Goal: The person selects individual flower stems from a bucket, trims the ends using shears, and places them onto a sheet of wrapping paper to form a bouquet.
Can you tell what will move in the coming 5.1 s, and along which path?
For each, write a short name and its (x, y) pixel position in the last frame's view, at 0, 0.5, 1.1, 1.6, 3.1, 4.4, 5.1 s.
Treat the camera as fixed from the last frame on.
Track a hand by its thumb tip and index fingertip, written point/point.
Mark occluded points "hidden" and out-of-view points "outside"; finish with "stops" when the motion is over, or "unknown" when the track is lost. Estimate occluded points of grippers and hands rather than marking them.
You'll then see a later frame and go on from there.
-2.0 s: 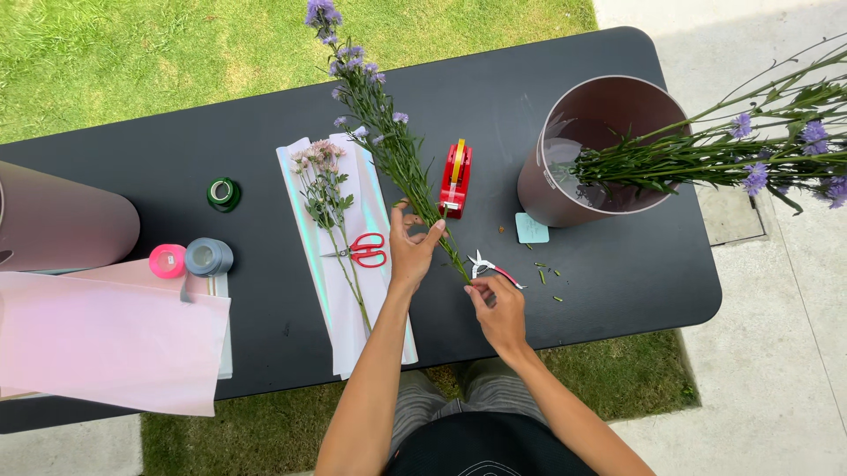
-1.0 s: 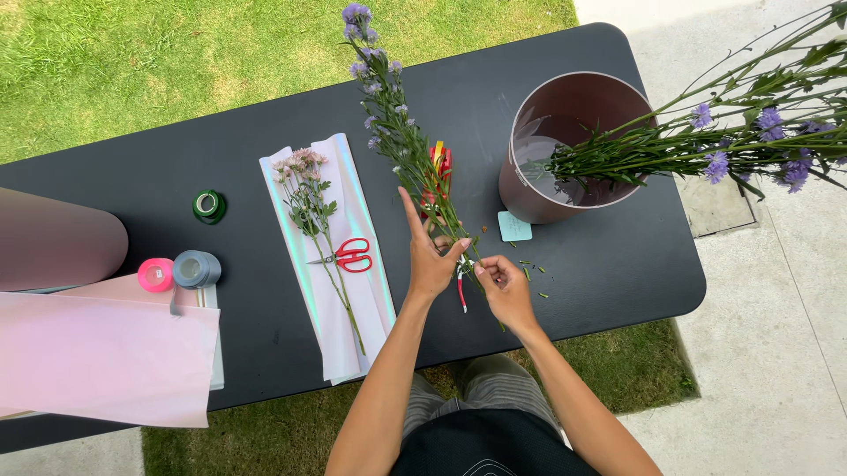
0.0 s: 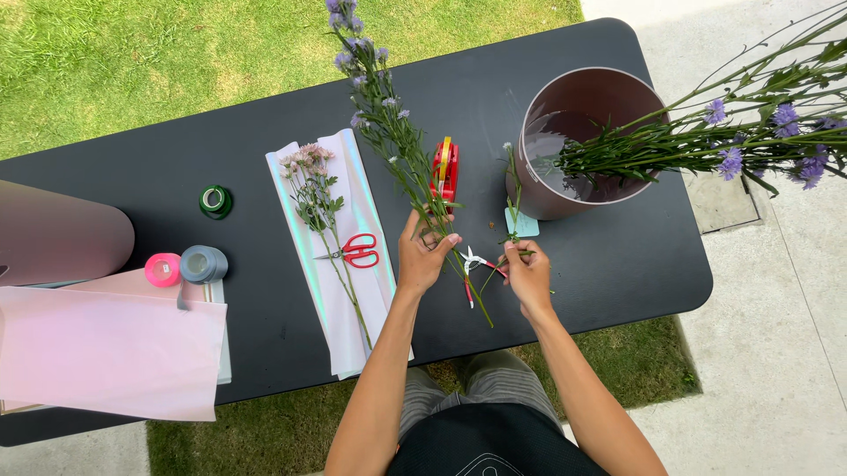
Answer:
purple flower bunch: (401, 152) (397, 146) (414, 140) (404, 143) (380, 166) (386, 184) (433, 167)
red-handled pruning shears: (475, 270) (475, 270) (475, 270) (474, 267) (521, 316) (529, 321) (539, 283)
left hand: (457, 236)/(433, 200) (454, 238)/(433, 201) (470, 236)/(448, 193) (451, 223)/(439, 198) (458, 216)/(448, 213) (463, 234)/(452, 231) (473, 254)/(466, 244)
right hand: (510, 246)/(505, 249) (488, 248)/(485, 249) (469, 248)/(467, 247) (486, 268)/(491, 261) (509, 336)/(506, 326) (513, 323)/(515, 336) (526, 290)/(547, 271)

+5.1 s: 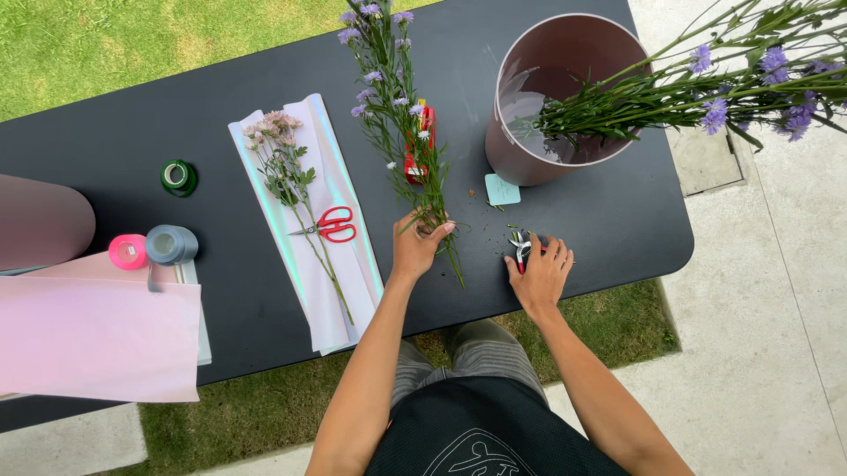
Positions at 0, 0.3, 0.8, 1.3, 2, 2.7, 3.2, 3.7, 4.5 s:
purple flower bunch: (408, 132) (399, 142) (354, 191) (312, 223) (335, 185) (323, 158) (317, 180) (332, 196) (333, 188)
red-handled pruning shears: (523, 251) (528, 255) (528, 255) (528, 255) (528, 255) (533, 253) (531, 261) (506, 298) (503, 285)
left hand: (453, 223)/(446, 213) (452, 229)/(445, 218) (380, 261)/(376, 248) (336, 286)/(328, 278) (365, 293)/(350, 246) (420, 233)/(384, 204) (421, 227)/(389, 212) (426, 226)/(395, 216) (433, 225)/(400, 212)
right hand: (509, 258)/(530, 239) (447, 265)/(458, 250) (403, 308)/(401, 303) (354, 332)/(352, 323) (378, 311)/(373, 306) (520, 274)/(548, 248) (527, 278)/(545, 262) (495, 308)/(489, 303) (494, 299)/(490, 296)

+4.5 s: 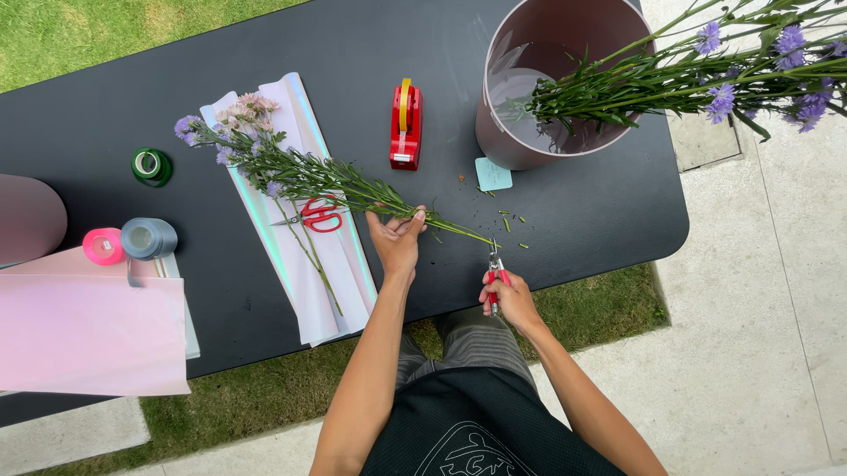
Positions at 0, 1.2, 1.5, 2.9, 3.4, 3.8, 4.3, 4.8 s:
purple flower bunch: (315, 176) (263, 202) (258, 215) (264, 210) (266, 208) (265, 209) (266, 208) (256, 212)
red-handled pruning shears: (495, 272) (522, 234) stops
left hand: (422, 213)/(387, 200) (356, 278)/(317, 251) (338, 296)/(313, 265) (320, 282)/(314, 274) (326, 282)/(329, 276) (331, 284)/(333, 277) (331, 283)/(332, 282) (320, 282)/(319, 279)
right hand: (486, 287)/(481, 284) (373, 304)/(371, 294) (346, 320)/(344, 308) (331, 288)/(342, 279) (338, 283)/(340, 280) (338, 282)/(341, 278) (337, 280)/(342, 277) (329, 281)/(338, 278)

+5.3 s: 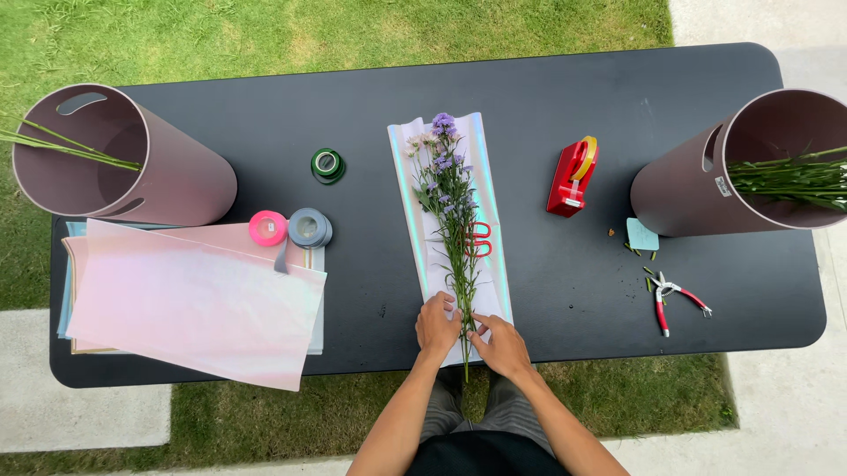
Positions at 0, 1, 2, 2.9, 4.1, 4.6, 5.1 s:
purple flower bunch: (455, 227) (484, 209) stops
left hand: (457, 312)/(453, 304) (613, 261)/(596, 269) outside outside outside outside outside
right hand: (474, 333)/(472, 317) (838, 254)/(798, 276) outside outside/(845, 245) outside outside outside

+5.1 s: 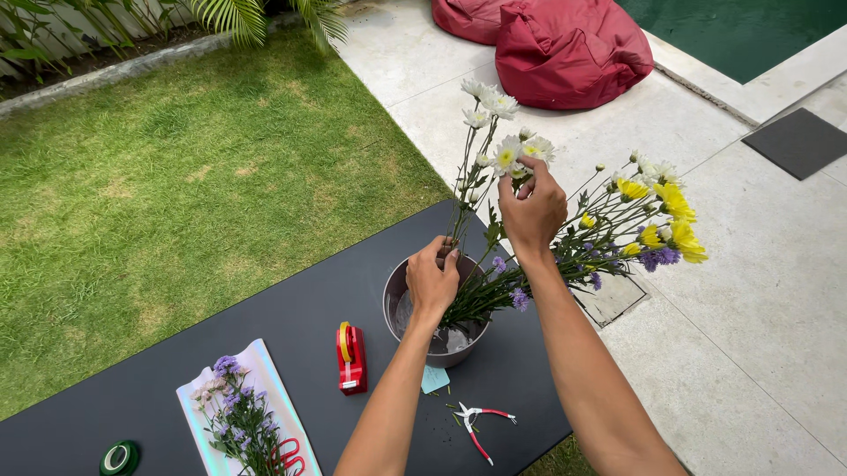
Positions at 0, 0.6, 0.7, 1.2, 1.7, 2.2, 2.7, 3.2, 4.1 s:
long white flower stem: (467, 185) (437, 179) (431, 177) (405, 176) (401, 175) (407, 151) (408, 126) (406, 116) (377, 387)
leafy white flower stem: (498, 222) (509, 222) (514, 215) hidden hidden hidden hidden hidden hidden
left hand: (452, 252)/(451, 241) (437, 242)/(436, 231) (433, 241)/(434, 231) (420, 230)/(420, 217) (418, 237)/(419, 221) (425, 230)/(426, 217) (432, 214)/(438, 198) (428, 215)/(418, 175) (423, 433)/(426, 417)
right hand: (512, 180)/(517, 167) (527, 184)/(538, 165) (505, 200)/(511, 181) (427, 269)/(424, 261) (431, 258)/(425, 254) (439, 247)/(428, 242) (440, 232)/(425, 227) (432, 205)/(417, 195) (450, 466)/(443, 452)

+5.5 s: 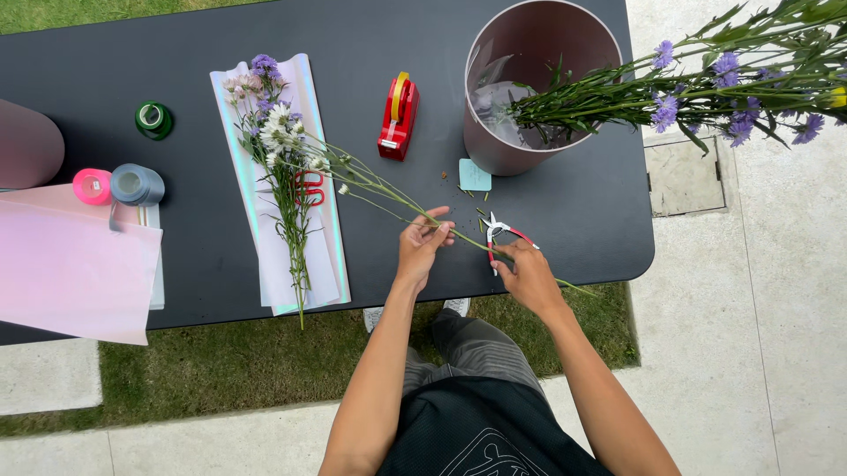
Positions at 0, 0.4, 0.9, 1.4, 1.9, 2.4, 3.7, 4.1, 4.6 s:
red-handled pruning shears: (499, 235) (497, 233) (500, 233) (457, 266) (358, 298) (350, 298) (429, 293) (466, 268) (473, 268)
long white flower stem: (390, 196) (351, 173) (307, 159) (261, 167) (276, 151) (265, 146) (248, 150) (262, 151) (275, 167)
left hand: (449, 227)/(449, 212) (408, 211)/(411, 201) (364, 210)/(368, 197) (284, 205)/(288, 196) (279, 182)/(285, 178) (275, 175)/(282, 174) (298, 180)/(303, 180) (322, 182)/(326, 181) (338, 189)/(339, 188)
right hand: (496, 262)/(492, 247) (501, 243)/(509, 228) (497, 260)/(520, 237) (449, 286)/(451, 271) (350, 316)/(355, 296) (338, 317)/(345, 297) (420, 307)/(420, 289) (458, 283)/(454, 275) (471, 287)/(462, 276)

